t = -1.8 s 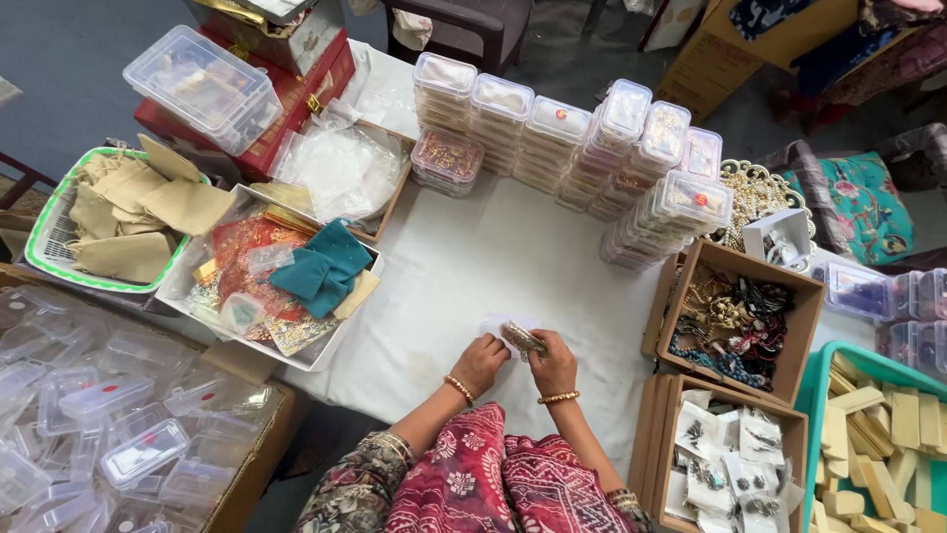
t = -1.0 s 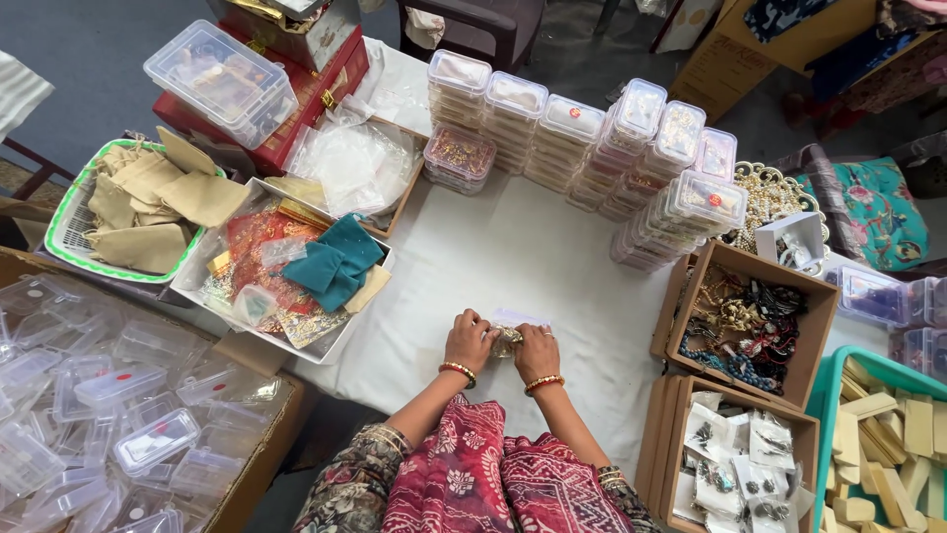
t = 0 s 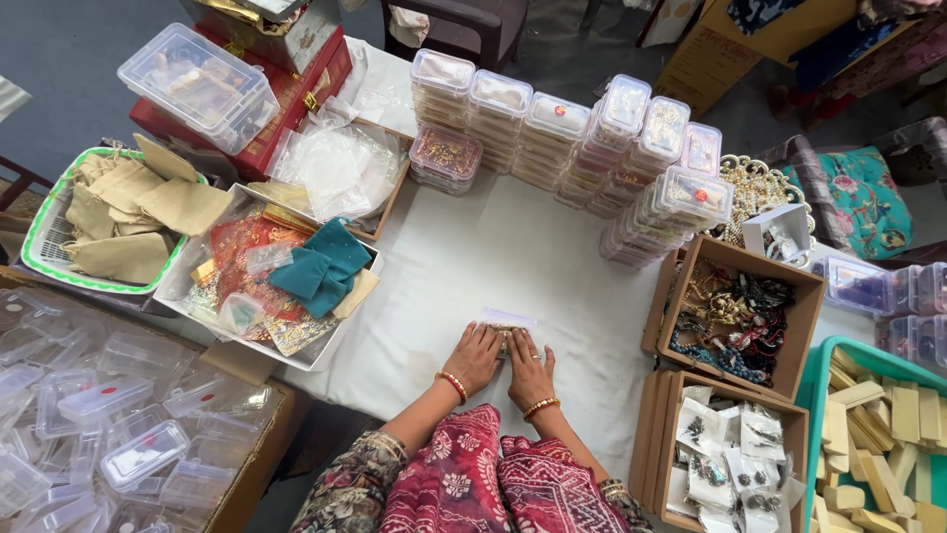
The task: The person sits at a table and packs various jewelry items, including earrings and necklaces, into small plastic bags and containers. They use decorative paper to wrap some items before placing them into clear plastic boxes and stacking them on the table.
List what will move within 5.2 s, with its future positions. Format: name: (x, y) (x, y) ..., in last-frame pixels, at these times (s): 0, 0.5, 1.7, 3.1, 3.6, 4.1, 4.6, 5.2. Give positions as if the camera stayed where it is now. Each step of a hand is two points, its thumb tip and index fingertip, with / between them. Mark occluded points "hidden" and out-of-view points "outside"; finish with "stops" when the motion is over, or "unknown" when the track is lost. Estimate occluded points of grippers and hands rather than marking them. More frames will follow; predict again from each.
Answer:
small clear plastic box: (507, 329) (507, 329) (504, 344) (643, 270) (731, 132) (694, 139) stops
left hand: (499, 359)/(499, 332) (494, 373)/(500, 343) (483, 355)/(488, 343) (521, 338)/(514, 297) (502, 362)/(506, 317) (503, 363)/(509, 315) (497, 374)/(510, 311) (411, 370)/(422, 354)
right hand: (522, 373)/(510, 334) (530, 385)/(514, 351) (515, 366)/(521, 352) (639, 291)/(665, 273) (728, 139)/(750, 137) (699, 146)/(713, 155) (622, 263)/(625, 259) (484, 442)/(469, 424)

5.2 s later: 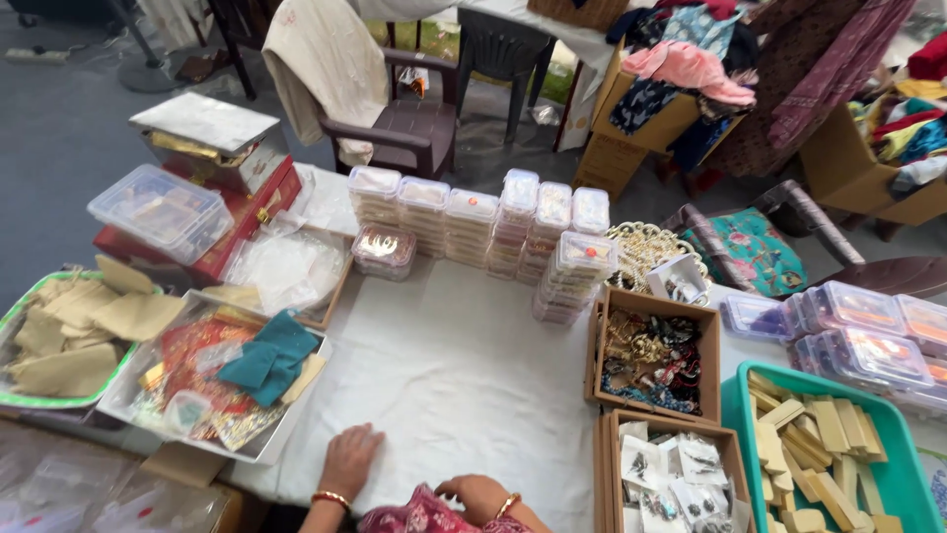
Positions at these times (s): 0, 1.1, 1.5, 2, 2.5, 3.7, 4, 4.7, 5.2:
teal fabric pouches: (269, 358) (276, 335) (263, 352) (246, 358) stops
small clear plastic bag: hidden hidden hidden hidden (329, 282) (417, 375) (408, 364) stops
blue bead necklace: hidden hidden hidden hidden hidden hidden hidden (618, 346) (628, 375)
left hand: (376, 449)/(386, 430) (300, 385)/(326, 336) (285, 391)/(302, 363) (282, 338)/(288, 333) (327, 300)/(326, 298) (440, 403)/(448, 377) (447, 414)/(455, 385) (509, 369)/(517, 351) (462, 411)/(470, 392)
right hand: (452, 511)/(436, 495) (471, 477)/(481, 435) (468, 473)/(479, 436) (467, 473)/(482, 438) (462, 474)/(477, 439) (663, 383)/(668, 376) (687, 383)/(688, 385) (653, 328)/(646, 324) (637, 370)/(640, 369)

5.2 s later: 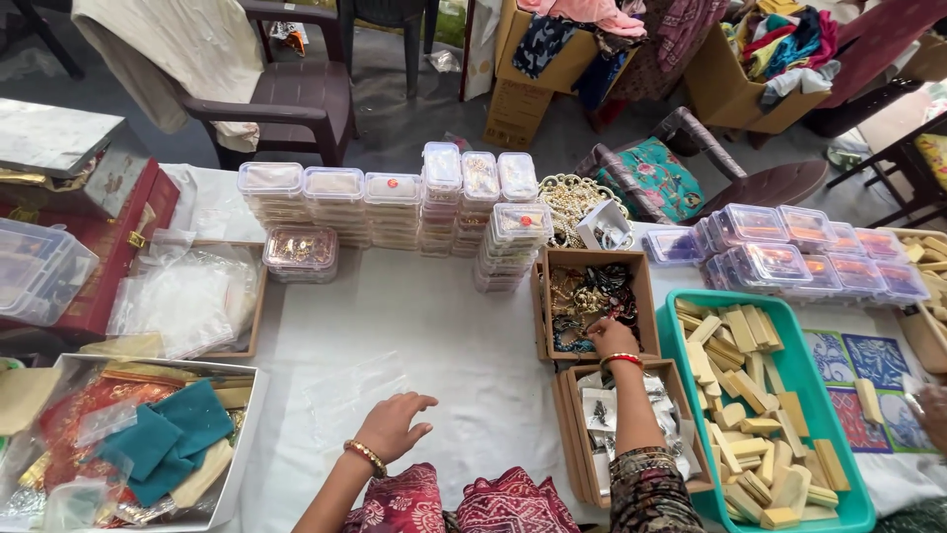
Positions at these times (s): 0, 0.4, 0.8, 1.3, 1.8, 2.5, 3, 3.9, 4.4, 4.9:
small clear plastic bag: (355, 388) (355, 388) (355, 388) (355, 388) (355, 388) (355, 388) (355, 388) (364, 396) (363, 369) (368, 372)
blue bead necklace: (580, 341) (573, 338) (586, 327) (460, 396) (447, 378) (438, 393) (397, 430) (438, 456) stops
left hand: (429, 428)/(433, 404) (448, 421)/(452, 397) (499, 375)/(501, 349) (467, 397)/(462, 397) (457, 376)/(463, 373) (444, 405)/(445, 404) (386, 421)/(385, 411) (376, 436)/(376, 406) (355, 412)/(372, 399) (389, 413)/(390, 412)
right hand: (588, 335)/(590, 332) (562, 336)/(566, 333) (587, 320)/(584, 314) (606, 333)/(605, 324) (596, 328)/(593, 327) (447, 386)/(423, 387) (429, 396)/(389, 390) (450, 432)/(430, 428) (450, 431)/(429, 425) (457, 434)/(433, 427)

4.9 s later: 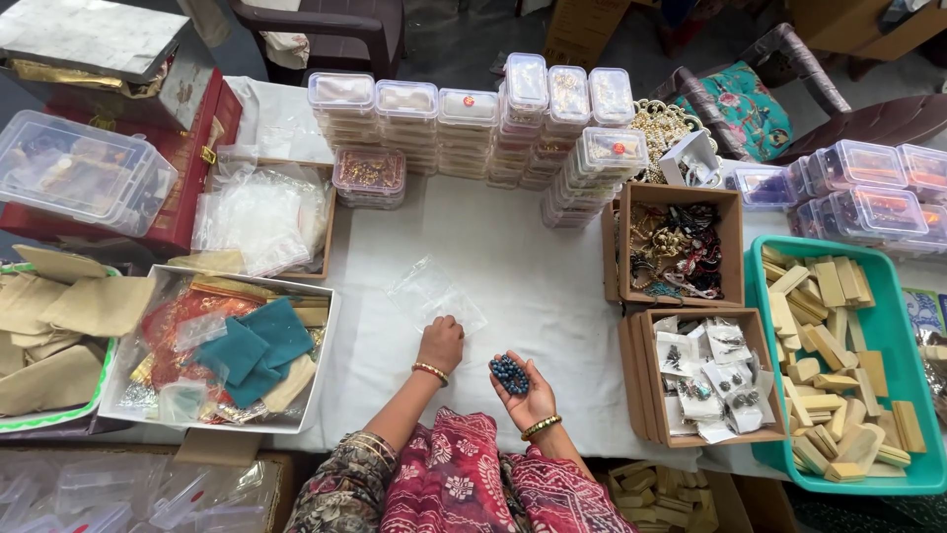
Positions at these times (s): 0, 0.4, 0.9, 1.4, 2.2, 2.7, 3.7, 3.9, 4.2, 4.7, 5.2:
small clear plastic bag: (440, 298) (437, 306) (430, 309) (418, 318) (440, 311) (431, 297) (457, 335) (458, 339) (462, 332) (460, 325) (472, 347)
blue bead necklace: (509, 375) (493, 373) (473, 360) (472, 362) (452, 335) (449, 307) (462, 333) (461, 338) (469, 333) (461, 325) (466, 334)
left hand: (460, 337)/(461, 337) (456, 343)/(451, 335) (452, 348)/(457, 344) (457, 344)/(461, 335) (431, 367)/(446, 348) (432, 324)/(429, 320) (441, 357)/(444, 356) (440, 345)/(434, 345) (448, 339)/(436, 303) (444, 330)/(443, 324) (451, 345)/(443, 329)
right hand: (533, 359)/(508, 352) (511, 356)/(488, 352) (490, 341)/(467, 339) (485, 345)/(467, 345) (489, 350)/(492, 337) (485, 313)/(486, 310) (483, 364)/(488, 363) (479, 346)/(482, 348) (477, 338)/(490, 327) (479, 331)/(488, 321) (479, 345)/(477, 331)

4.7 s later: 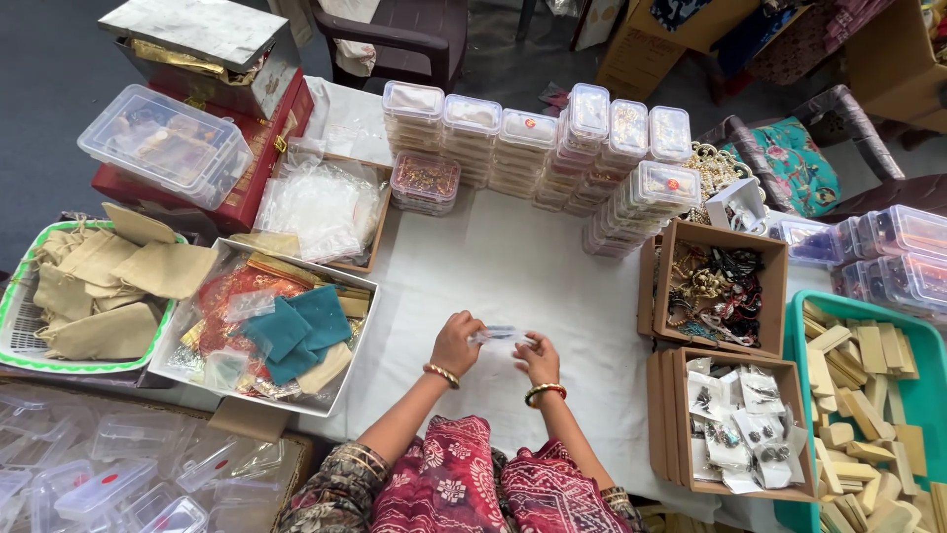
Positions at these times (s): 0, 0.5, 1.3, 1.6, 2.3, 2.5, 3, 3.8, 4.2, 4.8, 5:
small clear plastic bag: (499, 336) (506, 360) (520, 354) (515, 344) (520, 364) (517, 369) (515, 377) (540, 395) (550, 402) (554, 396) (557, 398)
blue bead necklace: (499, 336) (502, 346) (520, 346) (513, 338) (517, 357) (516, 360) (515, 369) (538, 385) (548, 394) (553, 386) (553, 386)
gold patterned pouch: hidden hidden hidden hidden hidden hidden hidden (436, 288) (445, 325) (476, 304) (492, 317)
left hand: (483, 338)/(483, 332) (489, 353)/(483, 337) (282, 469)/(286, 459) (202, 493)/(198, 486) (283, 369)/(276, 359) (275, 350)/(275, 350) (277, 350)/(278, 347) (424, 289)/(419, 283) (411, 327)/(412, 305) (487, 345)/(497, 347) (502, 353)/(502, 348)
right hand: (515, 345)/(525, 336) (513, 359)/(512, 344) (521, 350)/(522, 348) (517, 343)/(522, 347) (519, 362)/(531, 369) (517, 365)/(525, 366) (517, 371)/(525, 368) (542, 394)/(547, 386) (550, 400)/(557, 394) (555, 396)/(560, 386) (557, 395)/(562, 386)

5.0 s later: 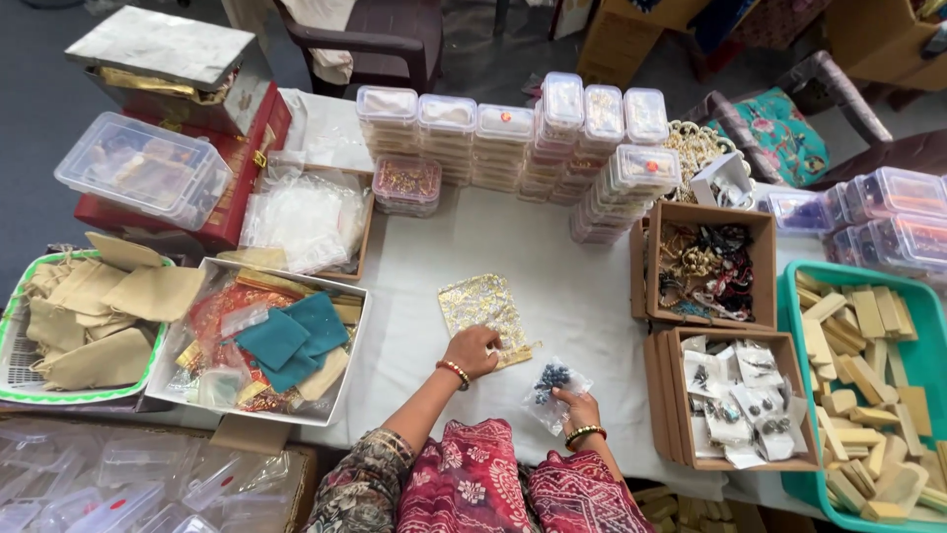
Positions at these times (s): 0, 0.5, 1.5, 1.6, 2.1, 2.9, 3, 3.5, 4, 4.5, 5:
small clear plastic bag: (555, 394) (547, 393) (515, 380) (516, 376) (526, 357) (514, 356) (511, 355) (524, 346) hidden hidden hidden
blue bead necklace: (550, 382) (548, 381) (511, 368) (510, 365) hidden hidden hidden hidden hidden hidden hidden
gold patterned pouch: (482, 318) (483, 312) (478, 320) (475, 319) (487, 312) (496, 298) (494, 296) (487, 305) (476, 311) (477, 317) (512, 327)
left hand: (495, 354)/(495, 349) (498, 349)/(495, 352) (503, 355)/(501, 353) (497, 358)/(502, 357) (491, 357)/(505, 344) (485, 350)/(501, 325) (481, 349)/(500, 324) (499, 358)/(522, 334) (483, 372)/(495, 349) (486, 359)/(488, 354) (486, 316)/(489, 288)
right hand: (555, 390)/(560, 381) (550, 390)/(555, 383) (511, 377)/(516, 379) (521, 368)/(524, 363) (529, 361)/(533, 355) (529, 351)/(531, 346) (528, 351)/(529, 347) (517, 356)/(518, 344) (506, 344)/(507, 337) (531, 341)/(525, 333) (548, 332)/(550, 325)

